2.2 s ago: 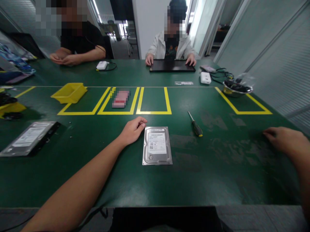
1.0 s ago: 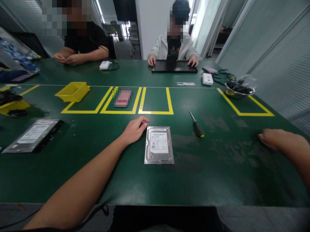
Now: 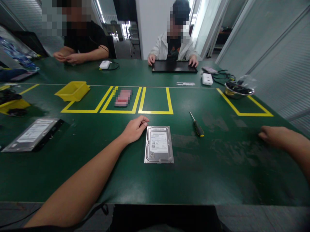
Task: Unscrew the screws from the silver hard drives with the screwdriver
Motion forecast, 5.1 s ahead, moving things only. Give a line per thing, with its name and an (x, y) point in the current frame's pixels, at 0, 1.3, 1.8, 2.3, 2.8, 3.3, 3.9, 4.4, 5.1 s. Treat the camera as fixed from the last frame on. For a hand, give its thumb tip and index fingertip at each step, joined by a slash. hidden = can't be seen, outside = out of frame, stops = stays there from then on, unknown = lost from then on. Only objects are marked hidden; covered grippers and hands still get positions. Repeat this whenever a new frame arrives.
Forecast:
small screw: hidden (171, 130) (169, 134) (165, 138) (164, 139) (165, 138) (164, 139) (163, 140) hidden
left hand: (147, 124)/(148, 122) (147, 124)/(148, 122) (152, 130)/(152, 127) (161, 141)/(165, 139) (161, 141)/(164, 140) (162, 141)/(167, 139) (163, 141)/(164, 139) (163, 142)/(163, 140) (159, 139)/(159, 139)
right hand: (258, 133)/(263, 136) (173, 129)/(172, 132) (170, 133)/(169, 136) (166, 139)/(166, 142) (165, 138)/(164, 141) (166, 138)/(165, 142) (165, 139)/(165, 142) (165, 139)/(166, 143) (165, 141)/(165, 144)

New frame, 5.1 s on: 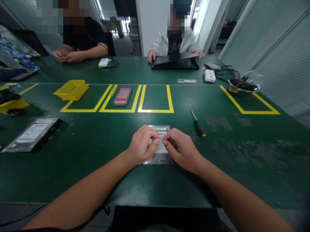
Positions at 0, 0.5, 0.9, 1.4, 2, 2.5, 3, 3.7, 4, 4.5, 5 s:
left hand: (157, 140)/(158, 140) (151, 134)/(152, 137) (153, 129)/(154, 130) (164, 124)/(165, 127) (169, 123)/(168, 125) (170, 124)/(170, 125) (171, 124)/(170, 126) (170, 124)/(170, 125) (169, 126)/(170, 126) (170, 126)/(169, 126) (167, 128)/(168, 128)
right hand: (165, 142)/(164, 145) (156, 162)/(159, 146) (158, 169)/(157, 145) (160, 167)/(158, 146) (161, 167)/(158, 145) (162, 167)/(158, 145) (162, 167)/(158, 145) (162, 167)/(158, 145) (162, 167)/(159, 145) (162, 167)/(159, 146) (162, 162)/(163, 151)

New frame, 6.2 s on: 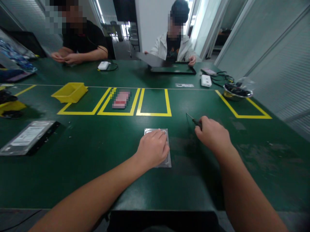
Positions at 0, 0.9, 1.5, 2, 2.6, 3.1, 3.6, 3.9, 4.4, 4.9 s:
black and yellow screwdriver: (196, 122) (192, 102) (179, 111) stops
right hand: (198, 126)/(200, 125) (203, 88)/(199, 88) (183, 104)/(181, 101) (180, 105)/(179, 103) (180, 105)/(179, 103) (179, 105)/(178, 103) (180, 105)/(179, 103) (181, 105)/(179, 102) (180, 105)/(178, 102) (182, 108)/(176, 101)

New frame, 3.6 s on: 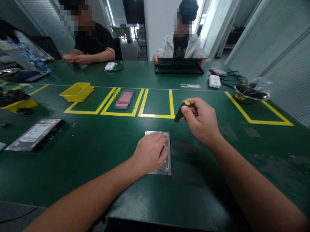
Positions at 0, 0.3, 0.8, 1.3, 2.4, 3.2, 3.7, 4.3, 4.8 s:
black and yellow screwdriver: (179, 115) (179, 115) (179, 114) (179, 116) (175, 119) (172, 115) stops
right hand: (183, 108)/(182, 105) (183, 107)/(182, 105) (183, 108)/(181, 104) (185, 111)/(178, 104) (177, 114)/(172, 111) (178, 110)/(169, 107) (180, 111)/(172, 105) (169, 108)/(171, 105) (175, 106)/(171, 101)

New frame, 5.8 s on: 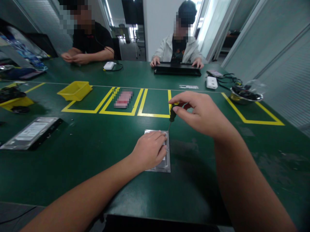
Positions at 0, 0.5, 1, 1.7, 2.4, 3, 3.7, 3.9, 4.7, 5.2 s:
black and yellow screwdriver: (173, 114) (174, 113) (174, 113) (174, 114) (173, 115) (174, 114) (175, 113) (186, 108) (186, 125) (183, 131)
left hand: (165, 147)/(167, 139) (166, 146)/(168, 139) (166, 146)/(168, 139) (166, 147)/(167, 139) (166, 147)/(168, 139) (166, 147)/(168, 139) (166, 147)/(168, 139) (165, 146)/(167, 140) (168, 156)/(168, 139) (168, 155)/(169, 139)
right hand: (176, 108)/(168, 106) (180, 108)/(171, 102) (177, 109)/(171, 103) (179, 108)/(171, 104) (176, 109)/(172, 107) (185, 109)/(170, 104) (182, 109)/(173, 102) (189, 105)/(183, 99) (187, 126)/(187, 123) (184, 138)/(181, 128)

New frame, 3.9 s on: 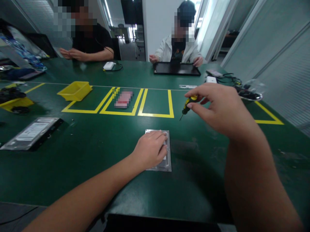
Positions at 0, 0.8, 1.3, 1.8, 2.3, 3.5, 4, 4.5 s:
black and yellow screwdriver: (187, 108) (186, 124) (184, 131) (185, 131) (185, 132) (186, 136) stops
left hand: (166, 146)/(168, 139) (169, 155)/(169, 138) (169, 154)/(170, 138) (171, 150)/(172, 139) (174, 149)/(174, 138) (123, 121)/(135, 120) (127, 119)/(137, 116) (132, 118)/(138, 115)
right hand: (190, 104)/(184, 98) (187, 126)/(188, 122) (184, 138)/(182, 128) (185, 137)/(183, 129) (185, 138)/(182, 134) (185, 141)/(184, 133) (240, 142)/(247, 140) (277, 147)/(279, 153)

